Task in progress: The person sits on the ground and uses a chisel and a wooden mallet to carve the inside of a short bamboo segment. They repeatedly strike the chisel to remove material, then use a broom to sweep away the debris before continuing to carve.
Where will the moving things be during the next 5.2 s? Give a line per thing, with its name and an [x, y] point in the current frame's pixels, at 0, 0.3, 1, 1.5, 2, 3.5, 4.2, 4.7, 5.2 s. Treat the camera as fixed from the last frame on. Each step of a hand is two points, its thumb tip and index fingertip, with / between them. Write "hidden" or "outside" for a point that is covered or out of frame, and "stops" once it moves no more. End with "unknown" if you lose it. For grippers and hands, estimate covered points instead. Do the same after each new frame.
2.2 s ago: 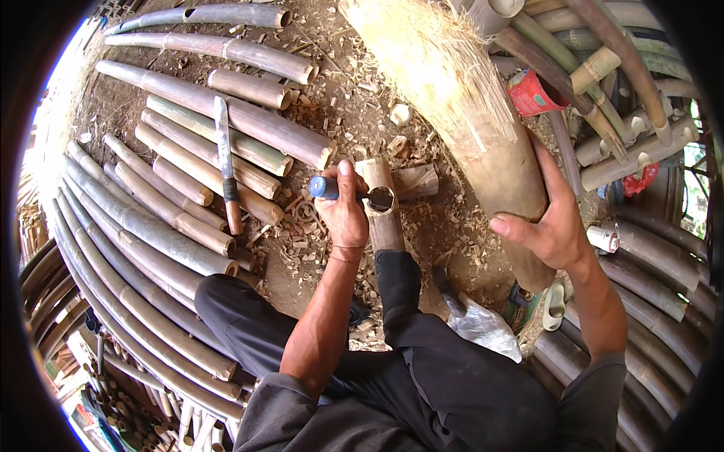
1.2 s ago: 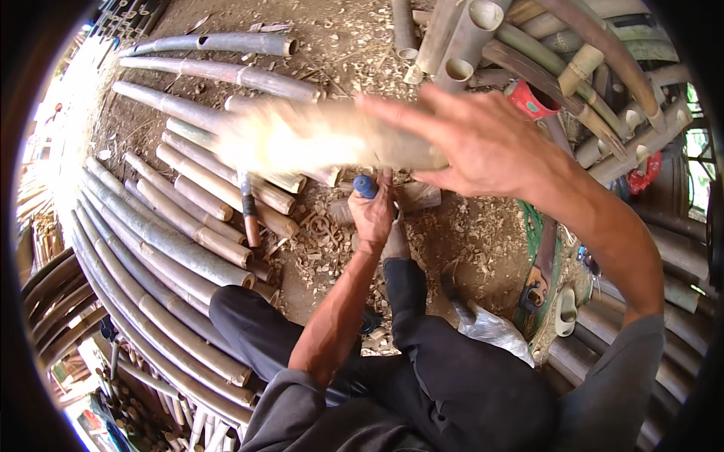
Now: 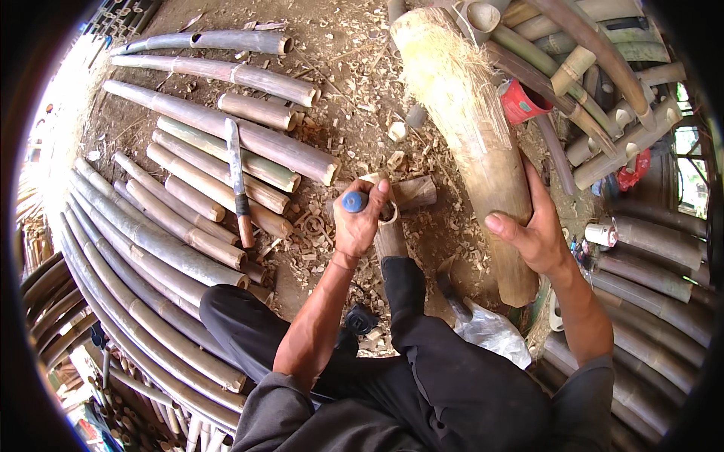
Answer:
wooden mallet with frayed head: [481, 153] [440, 143] [487, 211] [485, 256] [509, 247] [557, 192] [488, 169] [489, 154] [488, 170]
blue-handled chisel: [364, 205] [387, 195] [361, 196] [414, 161] [436, 185] [420, 174] [412, 177] [396, 187] [404, 232]
left hand: [385, 183]/[383, 200] [407, 186]/[399, 186] [385, 172]/[385, 187] [438, 164]/[431, 144] [462, 196]/[441, 193] [451, 175]/[426, 168] [439, 174]/[426, 172] [420, 182]/[414, 180] [426, 242]/[424, 234]
right hand: [491, 220]/[507, 144] [457, 237]/[483, 148] [480, 261]/[502, 216] [477, 285]/[497, 260] [500, 280]/[517, 253] [551, 234]/[563, 200] [494, 208]/[517, 163] [497, 191]/[517, 143] [487, 233]/[506, 180]

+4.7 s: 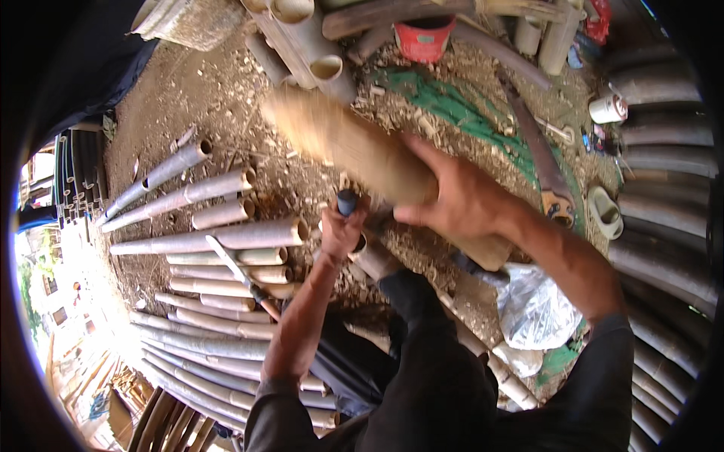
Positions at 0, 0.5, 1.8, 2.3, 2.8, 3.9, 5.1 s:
wooden mallet with frayed head: [373, 158] [383, 174] [418, 189] [479, 144] [479, 150] [407, 158] [246, 112]
blue-handled chisel: [347, 215] [373, 255] [376, 206] [373, 217] [351, 194] [327, 275] [327, 219]
left hand: [366, 196]/[363, 195] [400, 252]/[395, 245] [396, 199]/[387, 198] [398, 217]/[388, 207] [374, 176]/[367, 188] [331, 266]/[333, 271] [335, 201]/[337, 206]
right hand: [404, 194]/[406, 111] [415, 248]/[422, 160] [440, 254]/[450, 182] [485, 216]/[505, 144] [482, 208]/[501, 149] [439, 243]/[451, 145] [313, 179]/[280, 99]

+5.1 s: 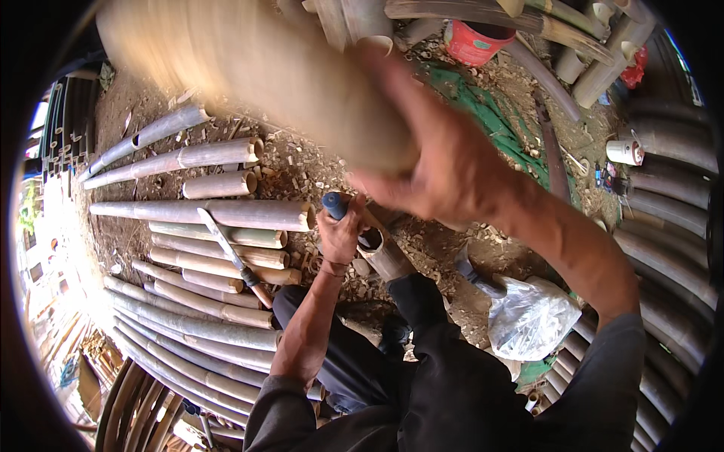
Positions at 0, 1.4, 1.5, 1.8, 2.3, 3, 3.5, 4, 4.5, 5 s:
wooden mallet with frayed head: [305, 85] [249, 115] [235, 89] [317, 172] [387, 97] [357, 176] [477, 179] [461, 157] [420, 143] [339, 121]
blue-handled chisel: [347, 218] [333, 221] [332, 221] [346, 224] [341, 220] [360, 212] [318, 238] [316, 243] [325, 246] [329, 239]
left hand: [360, 201]/[360, 205] [349, 209]/[344, 220] [348, 208]/[344, 221] [350, 201]/[357, 213] [356, 194]/[357, 211] [377, 195]/[376, 198] [311, 223]/[293, 215] [305, 221]/[311, 223] [315, 223]/[326, 230] [322, 214]/[330, 225]
right hand: [372, 187]/[356, 80] [327, 159]/[265, 80] [300, 154]/[237, 59] [375, 217]/[349, 142] [413, 186]/[426, 71] [435, 216]/[389, 147] [483, 231]/[500, 165] [476, 244]/[496, 158] [445, 245]/[463, 131] [359, 214]/[356, 44]

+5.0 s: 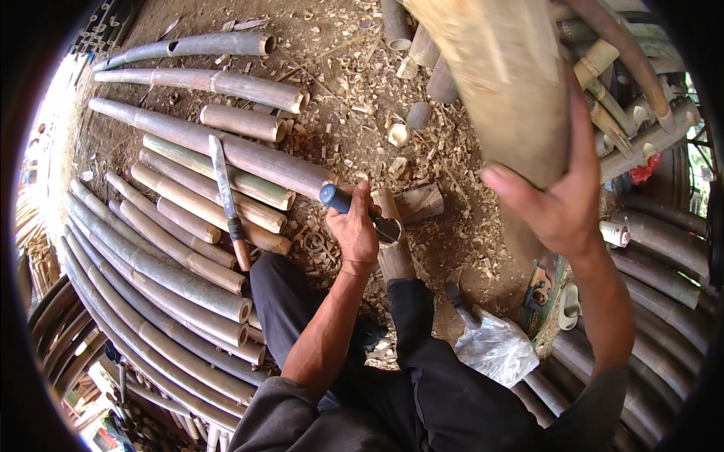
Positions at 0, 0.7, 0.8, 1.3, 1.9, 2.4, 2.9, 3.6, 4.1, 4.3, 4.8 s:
wooden mallet with frayed head: [515, 96] [356, 115] [389, 13] [403, 193] [521, 203] [413, 194] [490, 225] [547, 117] [435, 172] [477, 164] [423, 107]
blue-handled chisel: [358, 211] [371, 207] [369, 206] [379, 218] [353, 223] [391, 229] [368, 216] [391, 193] [401, 212] [402, 191] [369, 200]
left hand: [362, 184]/[364, 198] [384, 182]/[386, 201] [382, 182]/[383, 202] [403, 203]/[398, 198] [347, 202]/[353, 216] [417, 223]/[411, 214] [379, 193]/[386, 216] [414, 177]/[407, 190] [429, 208]/[421, 213] [429, 191]/[423, 197] [390, 186]/[384, 189]
right hand: [493, 174]/[545, 59] [427, 154]/[369, 78] [411, 138]/outside [464, 251]/[441, 171] [514, 283]/[549, 197] [469, 270]/[485, 195] [480, 279]/[513, 224] [512, 186]/[566, 105] [478, 227]/[473, 154] [490, 230]/[514, 152] [460, 188]/[481, 98]

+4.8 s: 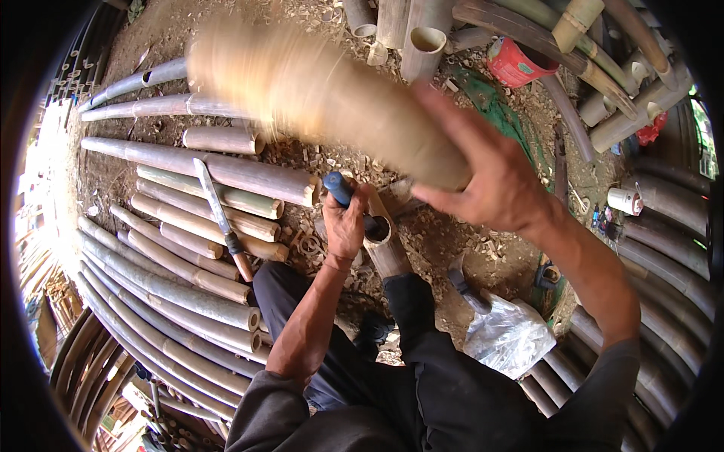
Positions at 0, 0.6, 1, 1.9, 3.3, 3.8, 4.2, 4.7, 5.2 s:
wooden mallet with frayed head: [362, 107] [356, 154] [375, 165] [492, 248] stops
blue-handled chisel: [350, 201] [352, 205] [356, 201] [320, 241] [306, 260] stops
curved knife with black handle: [467, 290] [467, 290] [467, 290] [467, 290] [486, 291] [406, 223] [406, 252] [387, 270] [407, 233]
left hand: [364, 186]/[360, 188] [363, 186]/[362, 194] [378, 176]/[378, 190] [349, 228]/[318, 229] [413, 281]/[388, 268] [400, 232]/[421, 230] [406, 252]/[423, 261] [384, 251]/[383, 277] [404, 236]/[419, 237]
right hand: [421, 187]/[425, 82] [423, 188]/[375, 126] [440, 216]/[415, 142] [465, 348]/[481, 331] [484, 301]/[484, 269] [429, 231]/[426, 223] [428, 271]/[424, 262] [389, 295]/[392, 267] [436, 241]/[431, 233]

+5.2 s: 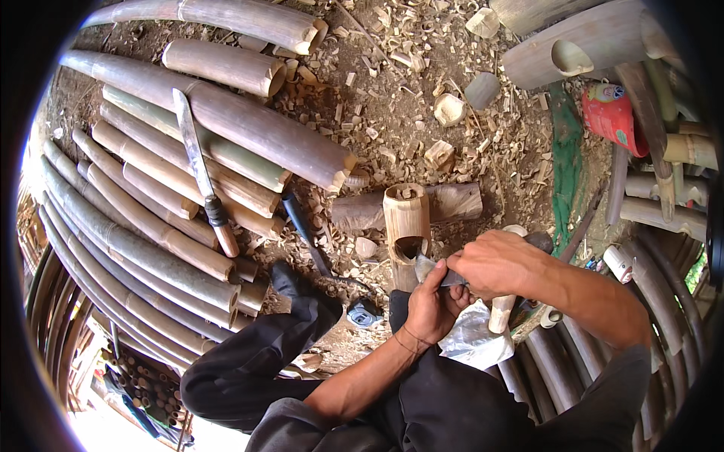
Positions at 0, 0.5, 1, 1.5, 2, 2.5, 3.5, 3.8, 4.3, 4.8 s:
curved knife with black handle: [455, 275] [412, 290] [450, 276] [418, 289] [438, 300] [366, 290] [365, 280] [391, 303] [403, 294] [380, 297]
left hand: [439, 261]/[456, 268] [410, 272]/[404, 300] [437, 263]/[451, 264] [422, 275]/[426, 295] [427, 357]/[406, 300] [327, 302]/[327, 288] [320, 289]/[326, 279] [373, 331]/[373, 311] [365, 308]/[365, 299] [342, 312]/[344, 297]
right hand: [473, 282]/[469, 268] [403, 311]/[408, 288] [471, 276]/[466, 263] [425, 313]/[428, 293] [444, 298]/[431, 293] [390, 282]/[367, 283] [388, 280]/[369, 274] [396, 287]/[388, 292] [416, 281]/[403, 273] [394, 290]/[380, 285]

